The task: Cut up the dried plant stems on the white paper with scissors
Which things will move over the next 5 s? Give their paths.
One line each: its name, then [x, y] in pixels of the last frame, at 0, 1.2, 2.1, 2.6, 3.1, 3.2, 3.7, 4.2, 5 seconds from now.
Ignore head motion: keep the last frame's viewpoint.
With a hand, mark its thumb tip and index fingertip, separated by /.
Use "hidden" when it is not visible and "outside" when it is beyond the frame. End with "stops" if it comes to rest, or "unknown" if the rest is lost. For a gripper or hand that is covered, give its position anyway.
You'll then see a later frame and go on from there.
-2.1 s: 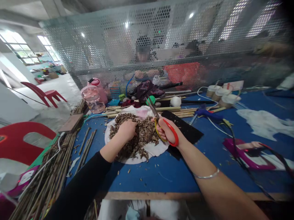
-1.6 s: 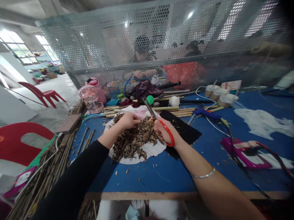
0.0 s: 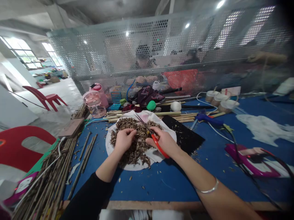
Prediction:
red and yellow handled scissors: [152, 134] [148, 145] [155, 133] [151, 136] [149, 137] [148, 138] [148, 138] [148, 138] [153, 134]
left hand: [136, 130]/[137, 134] [136, 135]/[135, 139] [141, 134]/[144, 135] [134, 132]/[135, 127] [138, 131]/[136, 131] [138, 132]/[137, 131] [138, 133]/[132, 129] [139, 133]/[131, 130] [132, 134]/[134, 132]
right hand: [147, 140]/[148, 130] [142, 149]/[141, 136] [148, 139]/[150, 128] [146, 142]/[148, 131] [145, 144]/[146, 133] [144, 146]/[145, 132] [143, 149]/[145, 132] [144, 149]/[145, 132] [147, 141]/[149, 132]

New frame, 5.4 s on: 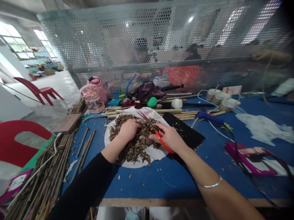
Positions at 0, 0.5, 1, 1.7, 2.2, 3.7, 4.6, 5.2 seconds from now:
red and yellow handled scissors: [155, 130] [154, 132] [151, 133] [149, 137] [149, 137] [155, 130] [152, 131] [151, 132]
left hand: [138, 128]/[141, 129] [135, 126]/[136, 128] [135, 126]/[133, 127] [136, 128]/[136, 132] [137, 132]/[139, 131] [137, 131]/[141, 131] [133, 129]/[136, 126] [134, 130]/[137, 126]
right hand: [150, 136]/[152, 126] [147, 138]/[150, 127] [145, 139]/[148, 129] [143, 146]/[145, 129] [144, 148]/[144, 130] [149, 136]/[150, 126] [146, 137]/[148, 128] [145, 138]/[148, 128]

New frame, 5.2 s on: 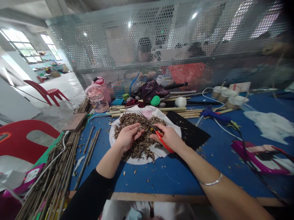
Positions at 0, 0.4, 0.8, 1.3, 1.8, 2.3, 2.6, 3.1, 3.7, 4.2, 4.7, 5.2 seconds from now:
red and yellow handled scissors: [155, 130] [155, 130] [155, 130] [156, 131] [155, 132] [154, 132] [158, 127] [158, 130] [160, 126] [152, 131] [151, 135] [151, 136]
left hand: [138, 128]/[140, 124] [136, 125]/[140, 124] [136, 125]/[137, 123] [134, 121]/[134, 122] [138, 122]/[139, 124] [139, 122]/[140, 127] [149, 130]/[149, 139] [150, 130]/[151, 140] [148, 134]/[150, 135] [142, 126]/[142, 130] [142, 128]/[143, 129] [141, 130]/[143, 131]
right hand: [149, 136]/[152, 127] [149, 137]/[151, 127] [150, 136]/[152, 127] [150, 136]/[152, 127] [149, 137]/[150, 128] [149, 137]/[151, 127] [149, 135]/[151, 123] [149, 136]/[151, 124] [149, 132]/[153, 122] [147, 138]/[149, 124] [146, 145]/[146, 128] [146, 145]/[146, 130]

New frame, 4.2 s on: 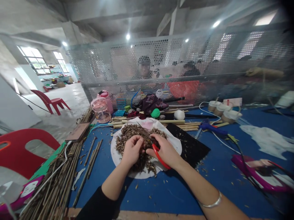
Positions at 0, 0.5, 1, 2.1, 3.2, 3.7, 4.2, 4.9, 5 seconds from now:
left hand: [144, 138]/[144, 142] [144, 140]/[145, 141] [143, 142]/[145, 143] [133, 141]/[133, 138] [134, 147]/[135, 148] [140, 136]/[139, 139] [144, 139]/[142, 140] [145, 141]/[142, 144] [145, 141]/[141, 145]
right hand: [149, 150]/[150, 136] [147, 158]/[148, 141] [147, 157]/[148, 142] [151, 150]/[153, 139] [152, 148]/[154, 139] [148, 151]/[151, 141] [148, 156]/[149, 141] [146, 158]/[148, 148] [146, 157]/[148, 150]

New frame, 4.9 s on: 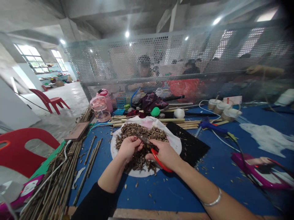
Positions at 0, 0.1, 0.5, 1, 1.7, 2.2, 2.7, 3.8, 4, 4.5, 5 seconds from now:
red and yellow handled scissors: [151, 147] [151, 147] [154, 144] [162, 137] [165, 132] [164, 133] [161, 136] [160, 136] [159, 136] [159, 137] [156, 140]
left hand: [145, 139]/[142, 142] [145, 139]/[141, 143] [134, 141]/[136, 140] [142, 142]/[145, 137] [143, 140]/[143, 135] [150, 141]/[148, 136] [140, 134]/[140, 132] [130, 140]/[132, 132] [129, 139]/[129, 130] [134, 165]/[135, 161] [136, 142]/[134, 146]
right hand: [145, 156]/[148, 147] [146, 155]/[148, 148] [150, 149]/[150, 142] [157, 140]/[156, 134] [159, 135]/[159, 132] [158, 137]/[158, 132] [156, 138]/[157, 134] [155, 139]/[156, 134] [155, 139]/[156, 134] [154, 140]/[156, 134] [152, 143]/[153, 136]

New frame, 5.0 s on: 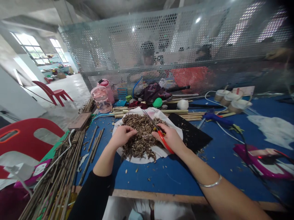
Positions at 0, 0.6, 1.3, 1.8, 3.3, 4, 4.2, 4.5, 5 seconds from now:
red and yellow handled scissors: [158, 130] [151, 136] [150, 140] [155, 135] [155, 135] [151, 136] [152, 137] [152, 139] [155, 137]
left hand: [137, 132]/[135, 136] [142, 130]/[141, 130] [142, 133]/[137, 136] [125, 162]/[122, 153] [139, 124]/[136, 122] [142, 128]/[136, 121] [141, 128]/[135, 122] [142, 128]/[134, 124] [141, 127]/[133, 124]
right hand: [153, 133]/[155, 127] [146, 146]/[148, 131] [145, 147]/[147, 138] [149, 139]/[151, 131] [150, 139]/[152, 130] [146, 145]/[148, 130] [146, 144]/[147, 136] [147, 141]/[147, 138] [148, 140]/[150, 130]

